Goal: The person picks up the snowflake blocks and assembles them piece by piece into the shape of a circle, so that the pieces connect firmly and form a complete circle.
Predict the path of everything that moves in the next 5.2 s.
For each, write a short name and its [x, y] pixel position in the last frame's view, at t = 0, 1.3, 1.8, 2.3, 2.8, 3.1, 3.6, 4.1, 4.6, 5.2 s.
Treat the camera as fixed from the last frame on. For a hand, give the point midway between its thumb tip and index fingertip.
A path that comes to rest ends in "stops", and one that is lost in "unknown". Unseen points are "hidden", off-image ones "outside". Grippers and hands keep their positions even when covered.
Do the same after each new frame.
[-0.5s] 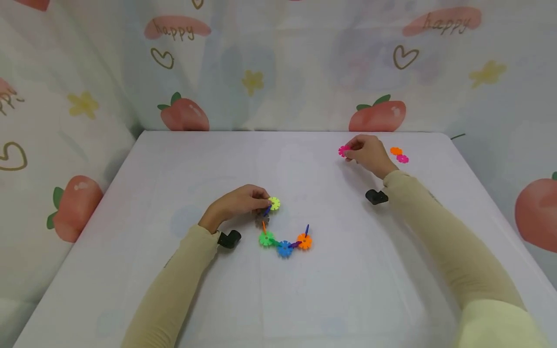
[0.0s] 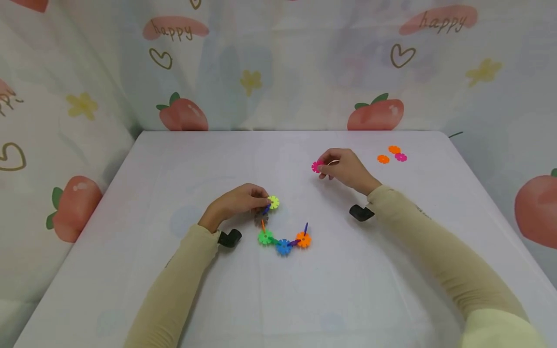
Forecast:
pink snowflake block: [317, 166] [282, 200] [280, 198] [279, 197] [281, 201] [280, 201] [278, 201] stops
orange snowflake block: [383, 159] [383, 159] [383, 159] [383, 159] [383, 159] [383, 159] [383, 157] [382, 156] [384, 156] [356, 160]
right hand: [327, 167] [295, 202] [290, 201] [289, 201] [315, 173] [342, 154] [379, 147] [390, 157] [391, 158] [366, 158]

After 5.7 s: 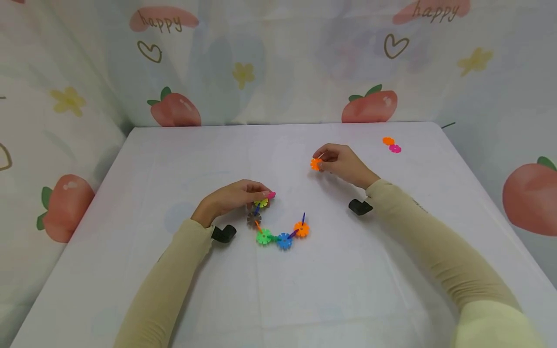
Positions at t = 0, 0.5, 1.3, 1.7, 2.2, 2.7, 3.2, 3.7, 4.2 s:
orange snowflake block: [316, 163] [297, 174] [281, 192] [280, 195] [274, 196] [278, 194] stops
right hand: [326, 162] [306, 172] [291, 189] [288, 191] [283, 193] [299, 172] [342, 146] [376, 139] [404, 139]

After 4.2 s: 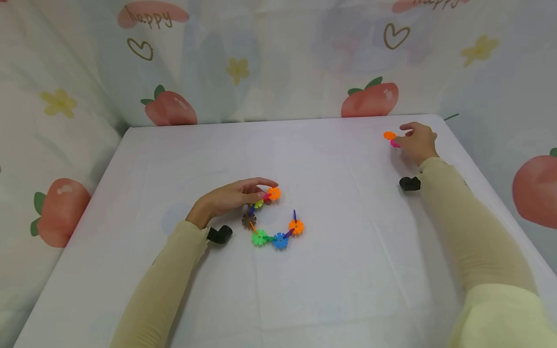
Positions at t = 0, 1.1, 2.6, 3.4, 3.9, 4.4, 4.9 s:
pink snowflake block: [395, 143] [393, 146] [295, 174] [279, 195] stops
right hand: [405, 133] [404, 143] [307, 173] [295, 195] [289, 197] [286, 196] [307, 166]

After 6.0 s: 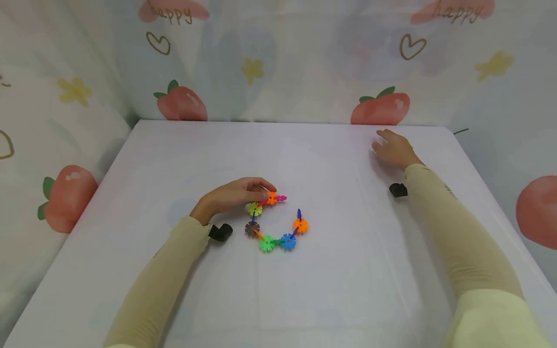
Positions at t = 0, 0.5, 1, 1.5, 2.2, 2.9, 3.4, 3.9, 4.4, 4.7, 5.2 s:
pink snowflake block: [264, 202] [258, 204] [253, 205] [252, 206] [253, 205] [254, 205] [254, 205] [253, 205] [253, 205] [251, 206] [250, 209]
orange snowflake block: [272, 198] [266, 199] [261, 202] [259, 202] [260, 201] [261, 201] [262, 202] [261, 201] [261, 202] [257, 202] hidden
pink snowflake block: [281, 198] [276, 197] [268, 198] [268, 197] [269, 197] [270, 197] [271, 197] [269, 197] [268, 198] stops
orange snowflake block: hidden [396, 147] [404, 151] [394, 154] [352, 161] [315, 177] [291, 192] [280, 196] [278, 198] [275, 198] [271, 198]
left hand: [281, 194] [278, 193] [274, 195] [274, 196] [274, 197] [275, 197] [274, 198] [273, 198] [273, 197] [270, 198] [278, 198]
right hand: [385, 137] [403, 148] [411, 153] [401, 152] [361, 158] [325, 176] [300, 189] [289, 193] [285, 192] [296, 190] [303, 211]

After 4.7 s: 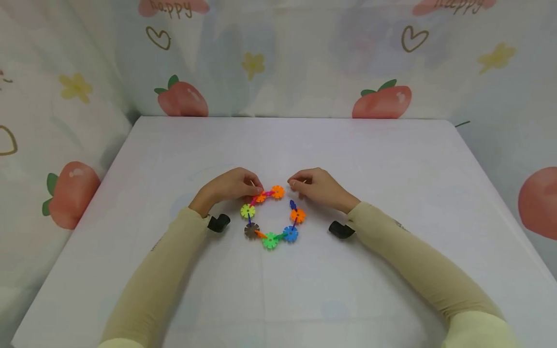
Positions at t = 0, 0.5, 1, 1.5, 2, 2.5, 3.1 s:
left hand: [272, 193] [280, 192] [288, 197] [289, 200] [289, 201] [291, 202] [247, 195]
right hand: [298, 185] [305, 206] [301, 210] [296, 210] [296, 210] [297, 210] [298, 205]

